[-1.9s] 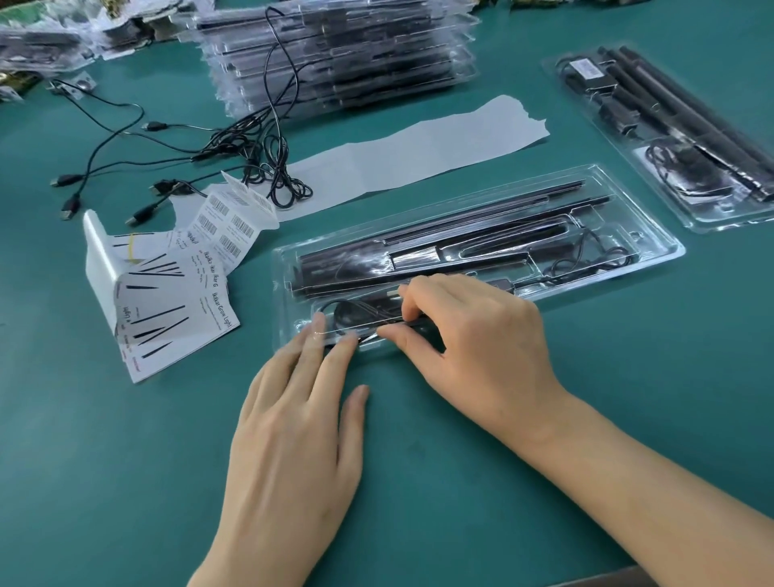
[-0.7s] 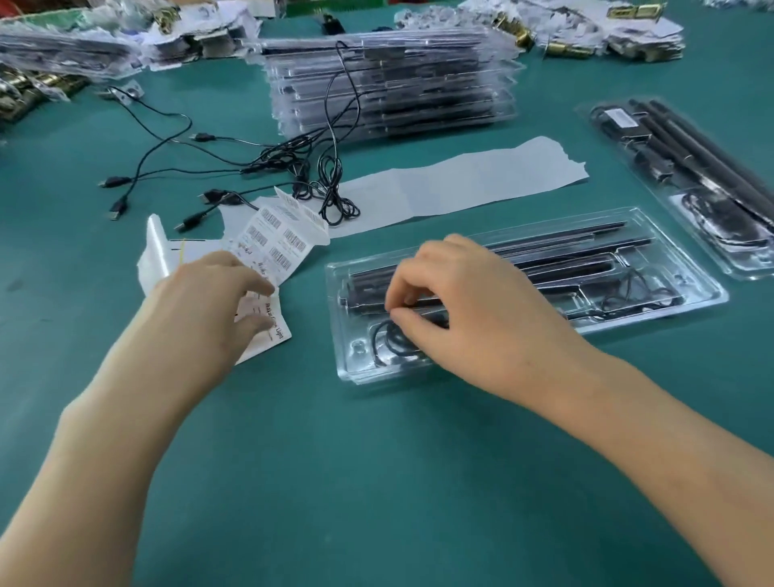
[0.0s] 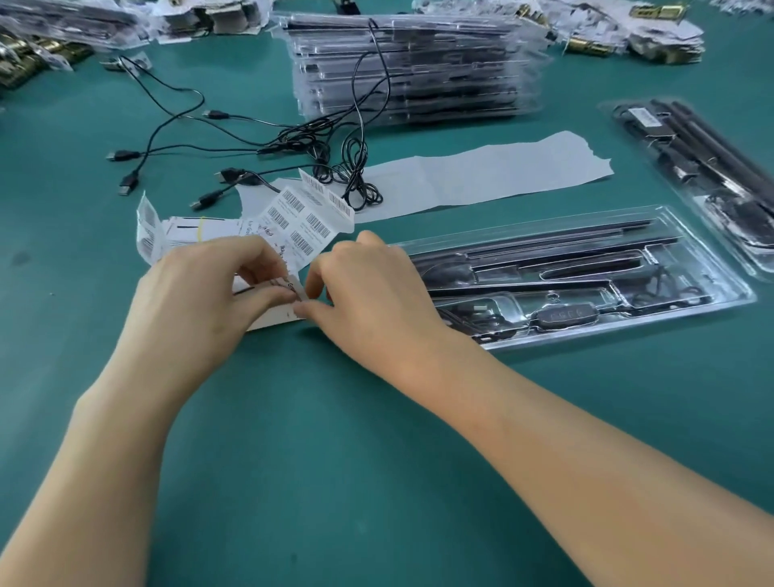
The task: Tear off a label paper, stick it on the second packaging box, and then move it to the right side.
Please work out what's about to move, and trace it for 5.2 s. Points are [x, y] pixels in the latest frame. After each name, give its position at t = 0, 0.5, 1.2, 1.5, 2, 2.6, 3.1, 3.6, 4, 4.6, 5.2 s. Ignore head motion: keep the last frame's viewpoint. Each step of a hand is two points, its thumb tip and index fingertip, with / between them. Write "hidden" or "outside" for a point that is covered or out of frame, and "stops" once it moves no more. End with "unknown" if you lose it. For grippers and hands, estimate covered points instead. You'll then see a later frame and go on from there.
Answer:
small white printed product card: [273, 290] [325, 227] [617, 348] [546, 388] [515, 356] [490, 348] [477, 337] [486, 330] [473, 330] stops
left hand: [293, 291]/[281, 286] [282, 251]/[280, 222] [465, 364]/[464, 321] [459, 347]/[442, 351] [449, 327]/[423, 331] [449, 325]/[423, 330] [448, 322]/[424, 325] [448, 324]/[426, 326] [443, 322]/[423, 322] [445, 324]/[421, 329] [442, 332]/[422, 335]
right hand: [288, 298]/[311, 293] [394, 225]/[397, 233] [610, 346]/[589, 350] [549, 389]/[526, 386] [521, 355]/[501, 342] [518, 355]/[494, 354] [503, 347]/[490, 349] [492, 339]/[494, 325] [504, 349]/[479, 344] [511, 336]/[535, 333] [465, 434]/[463, 371]

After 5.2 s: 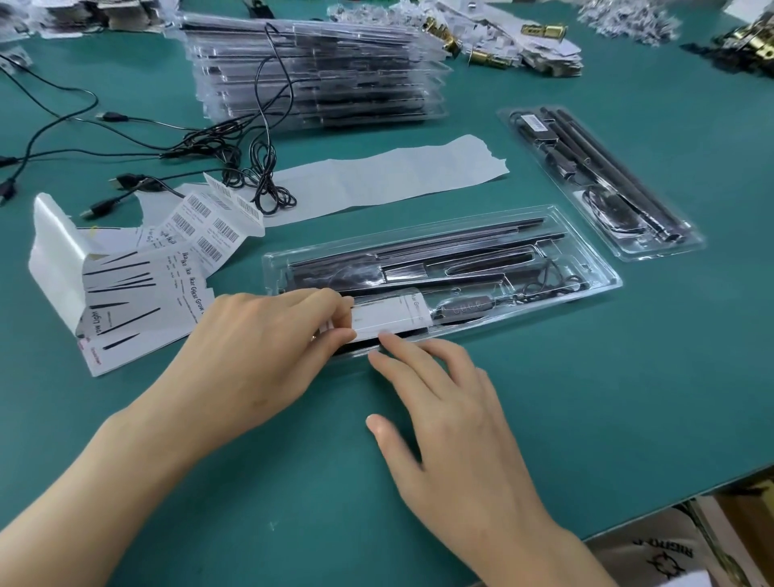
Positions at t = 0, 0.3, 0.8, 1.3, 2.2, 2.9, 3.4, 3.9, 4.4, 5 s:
clear plastic blister box with black lamp and cable: [440, 280] [441, 278] [441, 276] [443, 275] [447, 278] [445, 280] [452, 285] [454, 276] [462, 257] [457, 259]
small white printed product card: [377, 317] [378, 315] [380, 310] [415, 311] [415, 311] [415, 311] [415, 311] [374, 303] [377, 286] [374, 292]
left hand: [344, 325]/[327, 330] [347, 330]/[335, 331] [358, 363]/[377, 313] [388, 346]/[397, 308] [382, 352]/[399, 315] [383, 349]/[399, 313] [287, 290]/[240, 317] [306, 315]/[305, 320] [307, 283]/[312, 284] [297, 284]/[301, 296]
right hand: [374, 420]/[372, 361] [377, 423]/[373, 363] [459, 343]/[456, 299] [461, 336]/[452, 306] [449, 259]/[440, 240] [448, 304]/[431, 229] [449, 304]/[431, 228] [451, 299]/[434, 230] [461, 288]/[453, 213] [455, 292]/[442, 211]

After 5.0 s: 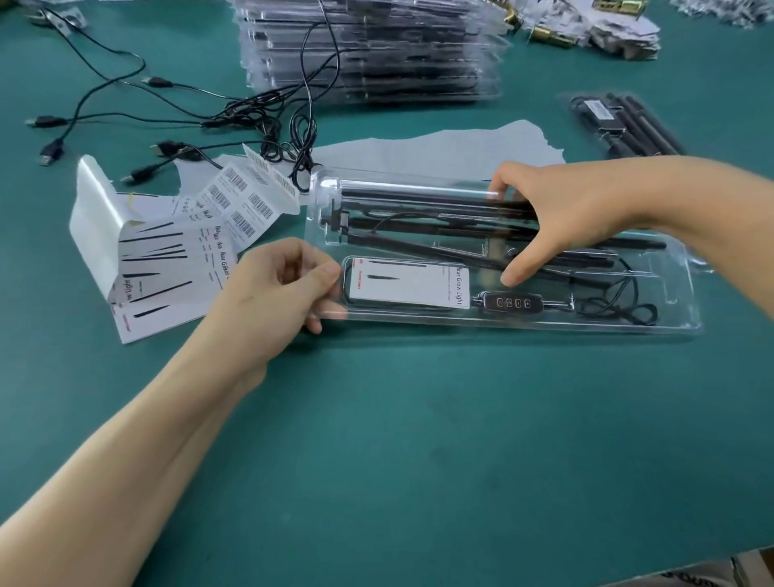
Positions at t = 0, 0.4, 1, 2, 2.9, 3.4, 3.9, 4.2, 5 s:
clear plastic blister box with black lamp and cable: [501, 254] [499, 252] [461, 281] [419, 295] [476, 94] [489, 278] [465, 292] [474, 290] [474, 290]
small white printed product card: [409, 283] [407, 279] [342, 195] [305, 191] outside hidden hidden hidden hidden
white barcode label sheet: [242, 201] [242, 201] [242, 201] [242, 201] [242, 201] [242, 201] [242, 201] [242, 201] [243, 184]
left hand: [329, 267]/[332, 280] [329, 263]/[331, 278] [401, 275]/[405, 246] [376, 273]/[368, 263] [388, 241]/[402, 216] [319, 328]/[405, 275] [401, 363]/[412, 299] [396, 347]/[409, 305] [307, 214]/[301, 185]
right hand: [497, 291]/[489, 201] [497, 289]/[486, 203] [431, 252]/[472, 226] [399, 256]/[427, 217] [570, 119]/[510, 166] [648, 252]/[585, 262] [617, 315]/[604, 345] [481, 242]/[472, 221] [319, 187]/[324, 202]

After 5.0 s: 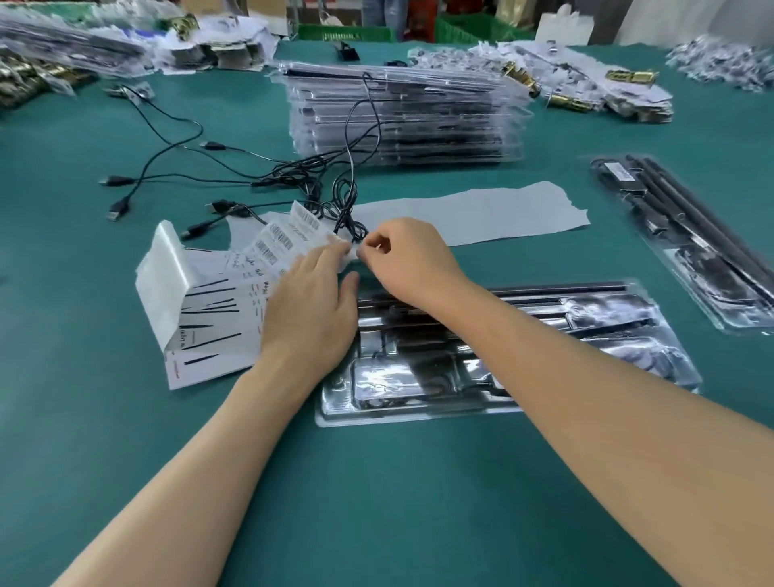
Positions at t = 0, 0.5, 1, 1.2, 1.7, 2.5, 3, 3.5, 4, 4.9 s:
white barcode label sheet: [290, 242] [291, 229] [295, 227] [297, 228] [301, 227] [302, 230] [312, 232] [309, 233] [310, 234] [309, 248]
small barcode sticker: hidden [337, 242] [333, 238] [333, 241] [333, 241] [338, 233] [343, 242] [341, 244] [339, 248] [322, 232]
left hand: [348, 271]/[343, 243] [320, 255]/[317, 223] [333, 252]/[331, 229] [333, 254]/[333, 237] [335, 256]/[335, 235] [331, 262]/[323, 237] [332, 264]/[338, 245] [333, 263]/[334, 256] [336, 266]/[331, 264] [297, 229]/[306, 231]
right hand: [359, 246]/[362, 259] [345, 248]/[345, 258] [343, 251]/[343, 247] [346, 252]/[337, 253] [347, 248]/[337, 256] [348, 246]/[343, 255] [339, 266]/[353, 231] [340, 267]/[348, 231] [349, 266]/[346, 232] [345, 269]/[349, 238]

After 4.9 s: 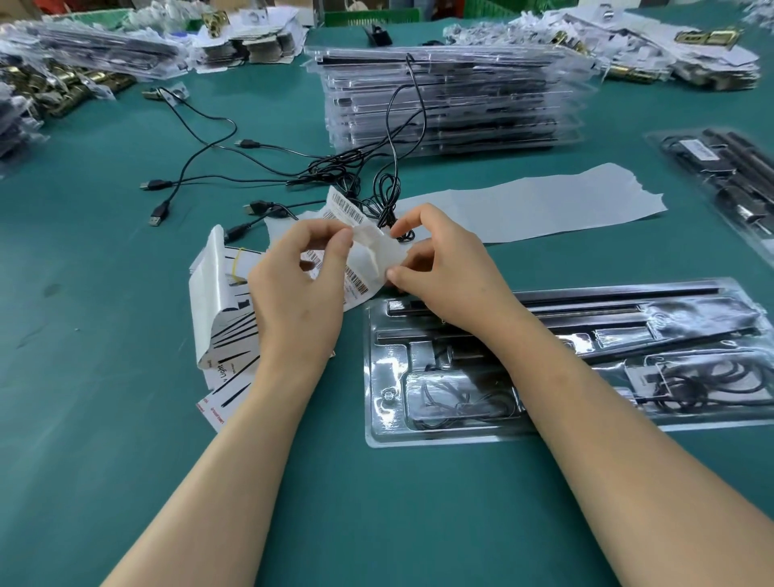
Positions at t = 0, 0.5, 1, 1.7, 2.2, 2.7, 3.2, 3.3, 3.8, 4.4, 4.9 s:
white barcode label sheet: [356, 254] [347, 261] [370, 271] stops
small barcode sticker: [365, 234] [324, 214] [400, 246] [460, 427] [473, 343] [467, 313] [467, 310] [470, 310] [461, 345] [462, 385] [465, 389]
left hand: [339, 231]/[349, 233] [299, 216]/[309, 219] [368, 233]/[370, 237] [482, 372]/[489, 365] [427, 312]/[427, 300] [428, 312]/[417, 304] [435, 312]/[431, 301] [436, 314]/[437, 313] [434, 353]/[422, 348] [445, 383]/[432, 383] [456, 388]/[442, 383]
right hand: [389, 271]/[394, 238] [392, 275]/[389, 241] [485, 268]/[478, 279] [450, 382]/[446, 379] [489, 310]/[495, 313] [489, 299]/[484, 301] [494, 298]/[485, 300] [495, 300]/[484, 301] [483, 331]/[492, 337] [475, 371]/[490, 373] [480, 377]/[503, 388]

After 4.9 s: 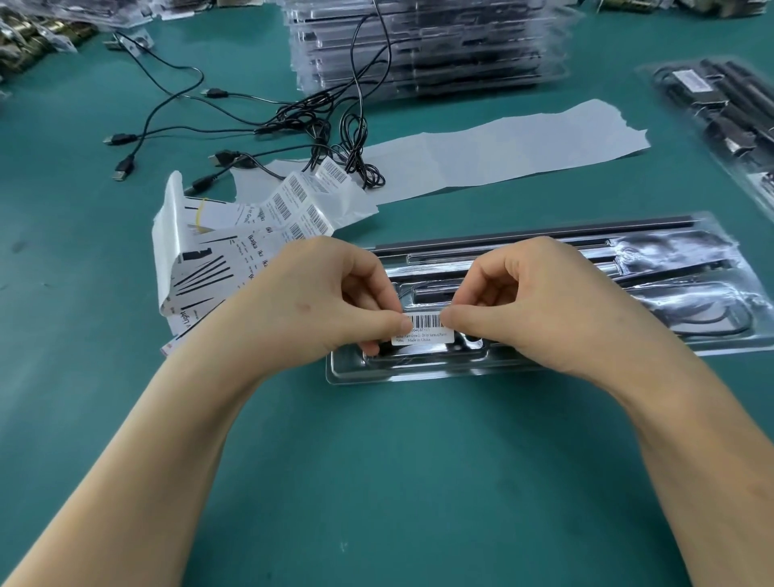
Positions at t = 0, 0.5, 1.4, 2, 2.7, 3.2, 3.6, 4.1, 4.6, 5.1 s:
clear plastic blister box with black lamp and cable: [554, 298] [554, 298] [554, 298] [554, 298] [554, 298] [543, 308] [596, 328] outside outside outside
small barcode sticker: [422, 327] [424, 329] [427, 333] [421, 329] [422, 330] [422, 330] [436, 323] [725, 53] [714, 65] [717, 59]
left hand: [412, 326]/[398, 320] [413, 328]/[394, 325] [424, 328]/[387, 299] [416, 307]/[378, 304] [416, 308]/[375, 301] [420, 319]/[387, 295] [396, 229]/[383, 249] [449, 280]/[439, 296] [470, 297]/[450, 308] [472, 301]/[452, 308]
right hand: [437, 314]/[459, 324] [442, 318]/[461, 325] [417, 315]/[469, 294] [432, 305]/[467, 289] [439, 305]/[466, 282] [514, 292]/[530, 228] [556, 297]/[603, 236] outside outside [705, 108]/[737, 70]

